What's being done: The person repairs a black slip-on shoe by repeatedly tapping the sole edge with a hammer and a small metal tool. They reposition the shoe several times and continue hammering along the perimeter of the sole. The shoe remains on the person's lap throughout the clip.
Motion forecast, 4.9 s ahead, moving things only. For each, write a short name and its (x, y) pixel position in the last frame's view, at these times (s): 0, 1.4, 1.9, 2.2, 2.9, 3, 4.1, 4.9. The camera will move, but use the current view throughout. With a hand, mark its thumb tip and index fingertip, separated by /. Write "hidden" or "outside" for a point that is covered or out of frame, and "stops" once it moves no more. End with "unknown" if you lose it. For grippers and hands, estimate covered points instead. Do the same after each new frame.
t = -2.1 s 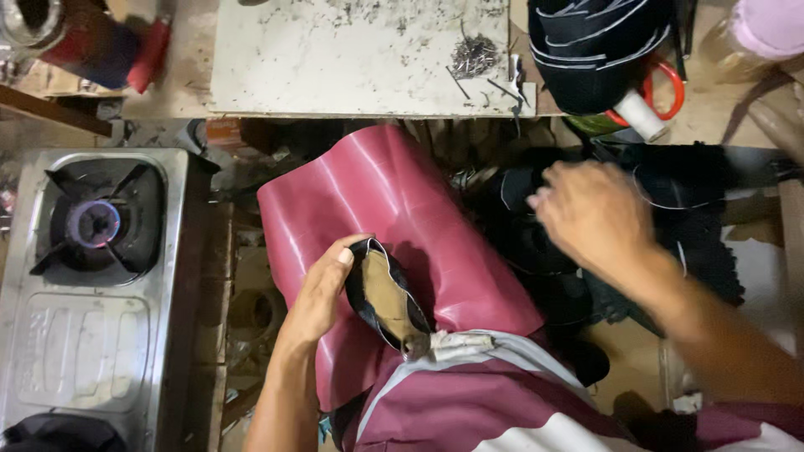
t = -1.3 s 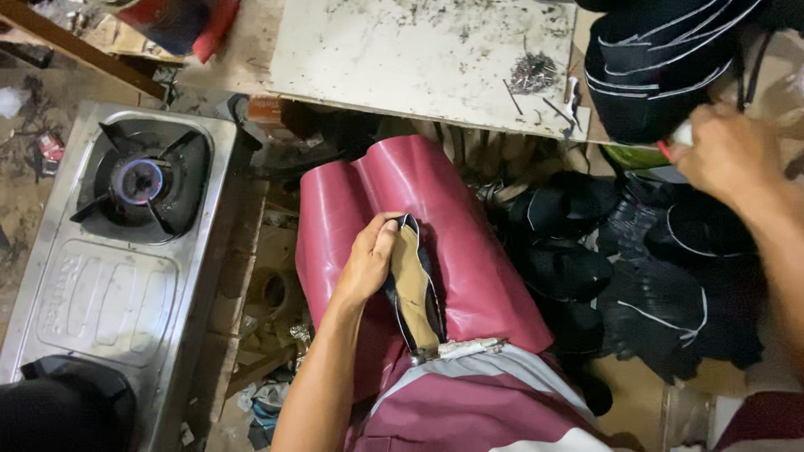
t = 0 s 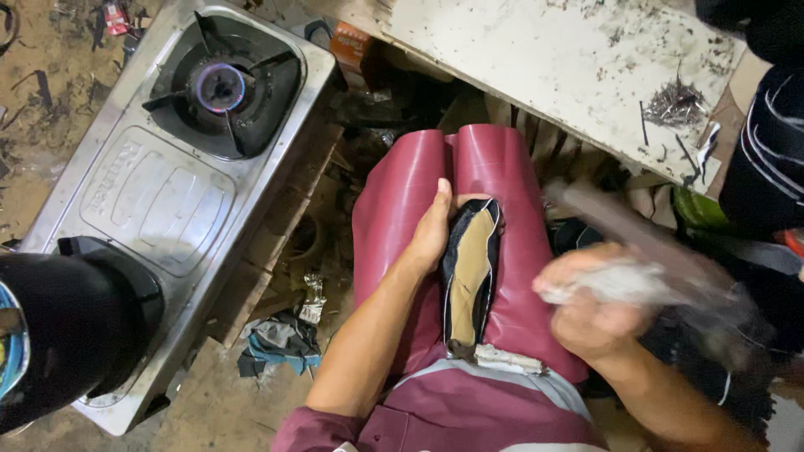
black slip-on shoe on a wooden last: (471, 270) (473, 266) (473, 270) (472, 269) (474, 261) (475, 258) (470, 280) (523, 308)
hammer with white wrapped handle: (634, 281) (582, 262) (517, 237) (512, 237) (524, 232) (548, 195) (580, 107) (580, 107)
metal pincers with white wrapped grips: (496, 358) (496, 358) (496, 358) (496, 358) (496, 358) (496, 358) (501, 354) (563, 323)
left hand: (443, 178)/(493, 198) (442, 171)/(501, 193) (438, 168)/(507, 192) (435, 165)/(505, 188) (431, 160)/(502, 180) (445, 162)/(504, 181) (479, 258)/(478, 223) (528, 318)/(521, 270)
right hand: (555, 275)/(553, 252) (528, 266)/(538, 240) (517, 268)/(523, 242) (519, 272)/(531, 243) (530, 249)/(537, 214) (543, 212)/(555, 175) (510, 346)/(498, 338) (573, 345)/(564, 335)

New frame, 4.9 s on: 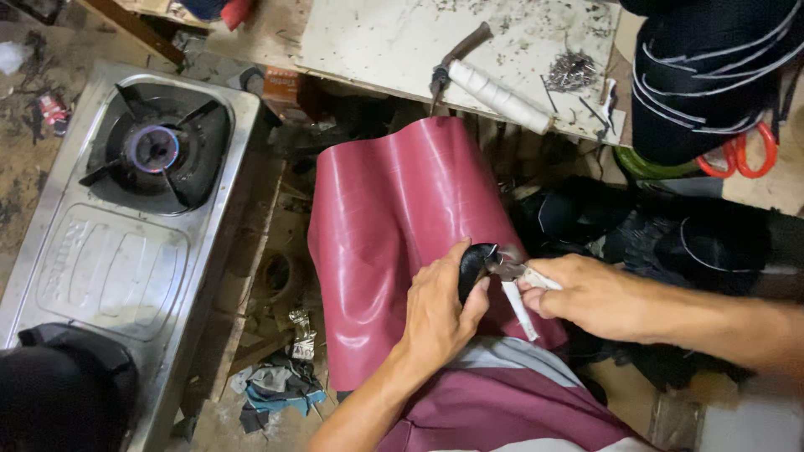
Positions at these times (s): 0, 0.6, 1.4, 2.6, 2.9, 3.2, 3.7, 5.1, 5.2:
black slip-on shoe on a wooden last: (475, 276) (455, 268) (388, 236) (394, 251) (392, 252) (400, 256) (407, 256) (409, 270) (409, 270)
metal pincers with white wrapped grips: (519, 282) (498, 263) (412, 245) (439, 251) (430, 260) (435, 262) (436, 281) (446, 332) (447, 329)
left hand: (483, 284)/(464, 241) (469, 272)/(444, 231) (368, 226)/(378, 193) (386, 252)/(381, 214) (380, 256)/(374, 220) (384, 262)/(377, 226) (387, 282)/(384, 243) (404, 323)/(400, 283) (405, 326)/(401, 287)
right hand: (531, 300)/(524, 294) (516, 281)/(492, 232) (438, 235)/(401, 191) (470, 267)/(422, 223) (454, 267)/(418, 223) (454, 278)/(421, 232) (454, 297)/(425, 247) (449, 352)/(427, 302) (451, 354)/(432, 307)

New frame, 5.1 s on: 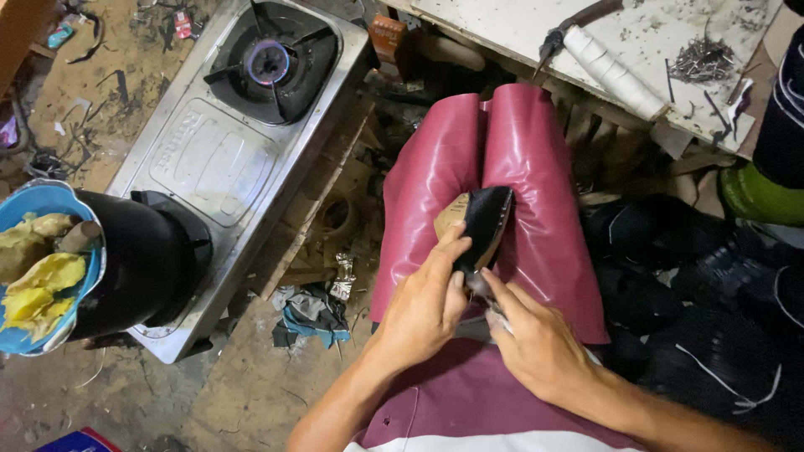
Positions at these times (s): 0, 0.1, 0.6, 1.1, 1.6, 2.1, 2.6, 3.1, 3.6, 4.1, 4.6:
black slip-on shoe on a wooden last: (477, 230) (476, 230) (478, 236) (473, 229) (459, 234) (477, 243) (483, 236) (483, 243) (489, 232) stops
hammer with white wrapped handle: (599, 63) (599, 63) (599, 63) (599, 63) (599, 63) (599, 63) (717, 205) (546, 236) (728, 269) (549, 204) (563, 181)
metal pincers with white wrapped grips: (492, 305) (494, 303) (499, 327) (479, 298) (478, 291) (506, 311) stops
left hand: (458, 278)/(465, 239) (458, 283)/(464, 244) (451, 288)/(457, 252) (442, 271)/(452, 244) (423, 258)/(429, 231) (471, 163)/(467, 171) (503, 151)/(510, 168) (510, 154)/(516, 170) (486, 136)/(517, 172) (484, 133)/(516, 171) (474, 129)/(516, 168)
right hand: (491, 323)/(483, 270) (492, 327)/(486, 277) (490, 338)/(477, 340) (485, 314)/(477, 295) (478, 306)/(494, 306) (591, 118)/(610, 84) (642, 191)/(673, 155) (539, 272)/(549, 248) (605, 253)/(598, 258) (535, 236)/(553, 219) (555, 220)/(559, 193)

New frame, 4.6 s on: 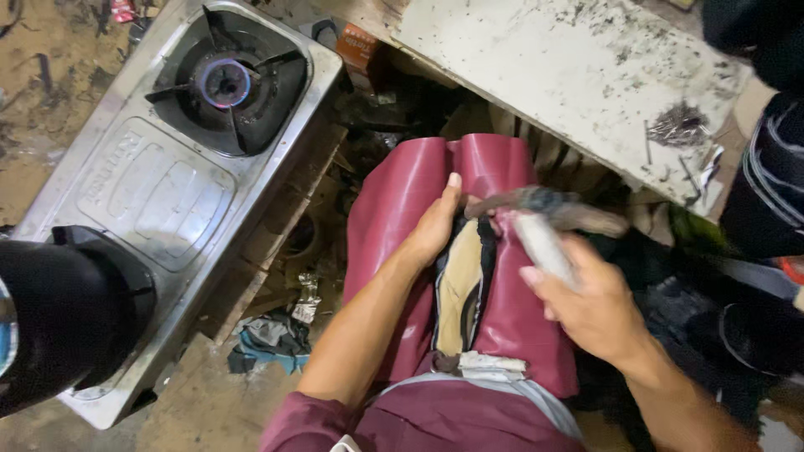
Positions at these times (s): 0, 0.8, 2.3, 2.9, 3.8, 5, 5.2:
black slip-on shoe on a wooden last: (464, 282) (464, 281) (462, 317) (433, 311) (429, 286) (451, 300) (443, 310)
hammer with white wrapped handle: (540, 241) (546, 261) (594, 310) (576, 181) (595, 141) stops
metal pincers with white wrapped grips: (481, 365) (481, 365) (481, 365) (481, 365) (480, 362) (540, 392) (540, 392)
left hand: (450, 172)/(490, 210) (446, 173)/(495, 210) (469, 301)/(478, 279) (407, 274)/(443, 257) (399, 225)/(427, 221) (371, 208)/(429, 212) (377, 203)/(427, 208)
right hand: (530, 278)/(533, 246) (524, 272)/(536, 247) (590, 348)/(593, 293) (568, 211)/(585, 169) (498, 366)/(486, 341) (480, 375)/(503, 325) (467, 408)/(496, 385)

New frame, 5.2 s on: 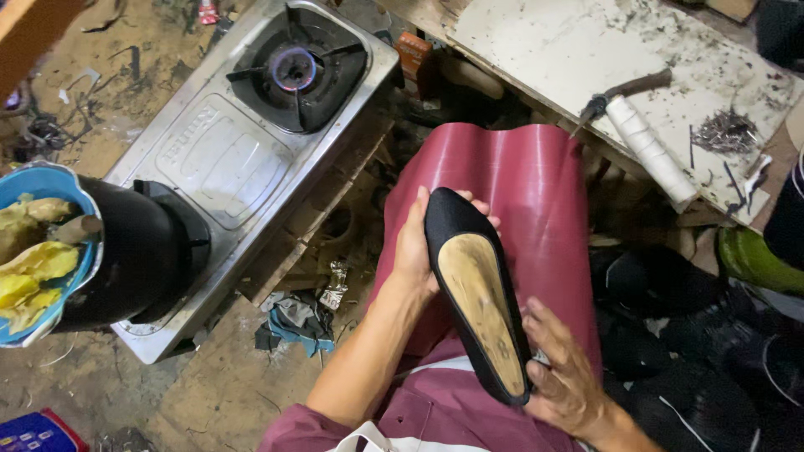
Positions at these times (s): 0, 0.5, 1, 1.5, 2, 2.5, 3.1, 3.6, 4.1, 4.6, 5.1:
black slip-on shoe on a wooden last: (475, 295) (505, 303) (511, 305) (519, 315) (521, 310) (534, 303) (534, 301) (527, 296) stops
left hand: (420, 191)/(467, 200) (499, 322)/(503, 228) (484, 309)/(520, 233) (526, 288)/(545, 251) (524, 265)/(548, 243) (544, 249)/(547, 235) (539, 249)/(534, 243) (541, 239)/(531, 228) (539, 232)/(533, 225) stops
right hand: (490, 395)/(524, 365) (514, 309)/(530, 238) (543, 290)/(536, 249) (564, 289)/(560, 270) (578, 260)/(582, 252) (585, 262)/(585, 247) (598, 257)/(585, 244) (577, 239)/(582, 231) (574, 242)/(585, 238) (578, 243)/(575, 228) (576, 231)/(582, 227)

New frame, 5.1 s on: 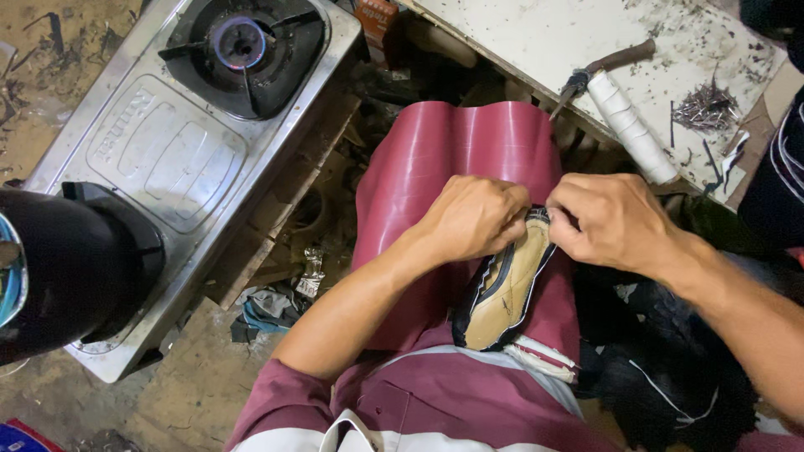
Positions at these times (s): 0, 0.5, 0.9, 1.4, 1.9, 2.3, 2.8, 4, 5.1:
black slip-on shoe on a wooden last: (505, 282) (487, 280) (471, 271) (482, 287) (497, 288) (488, 289) (494, 292) (523, 295) (541, 303)
metal pincers with white wrapped grips: (541, 358) (541, 358) (534, 341) (630, 327) (541, 314) (531, 298) (546, 298) (576, 340) (612, 333)
left hand: (518, 220)/(514, 208) (504, 262)/(513, 206) (482, 255)/(477, 193) (494, 278)/(487, 211) (508, 294)/(503, 228) (493, 273)/(493, 214) (501, 274)/(500, 223) (524, 318)/(528, 254) (540, 334)/(561, 272)
right hand: (555, 215)/(561, 211) (558, 281)/(560, 279) (545, 359)/(543, 335) (631, 361)/(634, 317) (538, 336)/(514, 315) (531, 304)/(525, 292) (550, 315)/(553, 325) (587, 351)/(579, 351) (595, 349)/(602, 366)

